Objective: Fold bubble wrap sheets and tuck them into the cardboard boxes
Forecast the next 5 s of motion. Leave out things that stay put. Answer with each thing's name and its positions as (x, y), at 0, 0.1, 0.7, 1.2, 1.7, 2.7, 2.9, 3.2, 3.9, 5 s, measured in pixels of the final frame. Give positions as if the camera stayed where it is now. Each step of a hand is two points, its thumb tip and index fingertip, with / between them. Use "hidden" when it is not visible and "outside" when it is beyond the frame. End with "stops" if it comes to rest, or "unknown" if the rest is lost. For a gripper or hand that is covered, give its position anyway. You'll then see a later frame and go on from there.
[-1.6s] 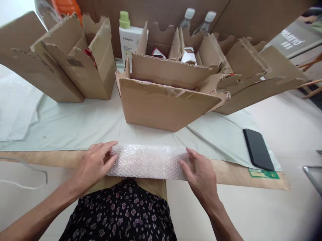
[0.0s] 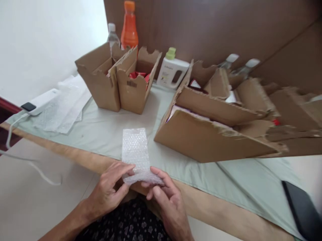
bubble wrap sheet: (137, 157) (136, 153) (139, 151) (137, 151) (138, 154) (138, 150) (142, 161) (143, 163) (156, 183) (253, 162)
left hand: (128, 176)/(137, 167) (129, 171)/(136, 167) (129, 164)/(131, 162) (127, 146)/(129, 147) (131, 148)/(132, 146) (133, 142)/(129, 132) (137, 156)/(132, 147) (138, 162)/(132, 152) (144, 170)/(134, 157) (209, 150)/(219, 152)
right hand: (155, 185)/(150, 168) (154, 185)/(152, 164) (153, 182)/(157, 152) (146, 168)/(147, 152) (156, 172)/(155, 159) (153, 175)/(152, 160) (160, 187)/(165, 163) (162, 190)/(160, 162) (177, 185)/(167, 175) (273, 167)/(282, 160)

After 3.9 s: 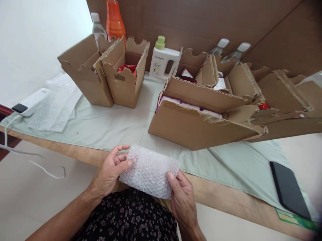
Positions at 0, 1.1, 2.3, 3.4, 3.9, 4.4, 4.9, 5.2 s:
bubble wrap sheet: (149, 171) (224, 141) (214, 109) (167, 115) (141, 120) (130, 111) (142, 108) (153, 89)
cardboard box with purple-white packs: (199, 117) (199, 117) (199, 117) (165, 120) (143, 127) (130, 116) (140, 111) (150, 96)
left hand: (136, 159)/(128, 149) (184, 133)/(192, 135) (207, 86)/(197, 97) (137, 134)/(122, 103) (132, 162)/(101, 135) (139, 167)/(108, 139) (153, 166)/(137, 140) (167, 142)/(154, 113)
right hand: (168, 172)/(160, 163) (245, 145)/(252, 138) (258, 104)/(244, 112) (207, 150)/(222, 121) (179, 125)/(184, 101) (164, 98)/(167, 78) (166, 108)/(164, 96) (162, 124)/(158, 118)

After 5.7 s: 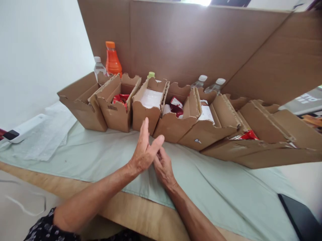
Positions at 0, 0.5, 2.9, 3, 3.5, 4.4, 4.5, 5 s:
barcoded cardboard box with red packets: (118, 102) (116, 102) (183, 147) stops
bubble wrap sheet: (44, 134) (44, 134) outside outside outside (172, 203) (171, 200) (171, 210)
left hand: (160, 138)/(146, 119) (113, 177)/(111, 159) (15, 176)/(10, 185) (17, 215)/(14, 218) (78, 218)/(70, 226) (134, 194)/(143, 190) (136, 197)/(146, 191) (165, 229)/(178, 218)
right hand: (152, 153)/(150, 145) (122, 113)/(121, 103) unknown

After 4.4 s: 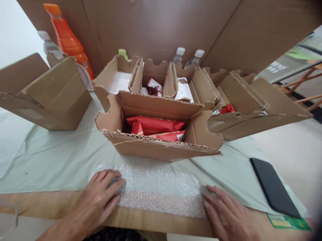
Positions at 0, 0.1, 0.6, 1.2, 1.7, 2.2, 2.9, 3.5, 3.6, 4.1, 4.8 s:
bubble wrap sheet: (153, 189) (152, 187) (150, 200) (105, 199) (109, 190) (101, 208) (123, 231) (180, 84) (163, 105) (155, 126) (153, 126)
left hand: (114, 189)/(125, 182) (116, 191)/(126, 183) (146, 217)/(159, 203) (103, 183)/(107, 161) (97, 176)/(100, 162) (95, 183)/(93, 155) (108, 206)/(114, 193) (95, 105)/(103, 81) (115, 111)/(117, 113) (135, 107)/(130, 112) (119, 143)/(109, 115)
right hand: (207, 201)/(202, 193) (206, 198)/(205, 187) (198, 204)/(199, 192) (134, 201)/(129, 186) (147, 191)/(146, 182) (142, 204)/(140, 205) (164, 208)/(171, 187) unknown

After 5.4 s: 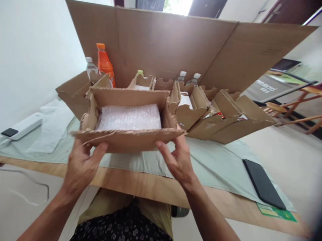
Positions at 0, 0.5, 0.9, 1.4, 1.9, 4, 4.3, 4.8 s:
barcoded cardboard box with red packets: (129, 124) (120, 132) (93, 121) (105, 107) (114, 95) stops
bubble wrap sheet: (129, 118) (123, 131) (96, 119) (109, 105) (117, 88) stops
left hand: (108, 141)/(97, 121) (103, 160)/(83, 140) (107, 164)/(81, 144) (117, 144)/(103, 123) (115, 129)/(109, 113) (95, 153)/(98, 144) (95, 159)/(101, 153) (77, 154)/(85, 146)
right hand: (159, 143)/(168, 120) (146, 140)/(151, 125) (121, 114)/(121, 99) (130, 123)/(128, 120) (128, 124)/(126, 123) (136, 157)/(130, 157) (75, 143)/(73, 147) (76, 135)/(66, 138)

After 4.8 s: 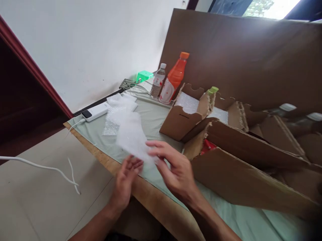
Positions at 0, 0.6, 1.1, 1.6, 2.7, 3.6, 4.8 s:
bubble wrap sheet: (132, 134) (215, 235) (222, 238) outside (198, 218) outside outside
left hand: (137, 166)/(143, 159) (186, 206)/(172, 188) (164, 214)/(152, 188) (222, 236)/(211, 208) (170, 190)/(168, 170) (202, 222)/(188, 198) outside
right hand: (155, 155)/(144, 155) outside outside outside/(259, 226) (222, 227)/(224, 231) outside/(256, 235) outside

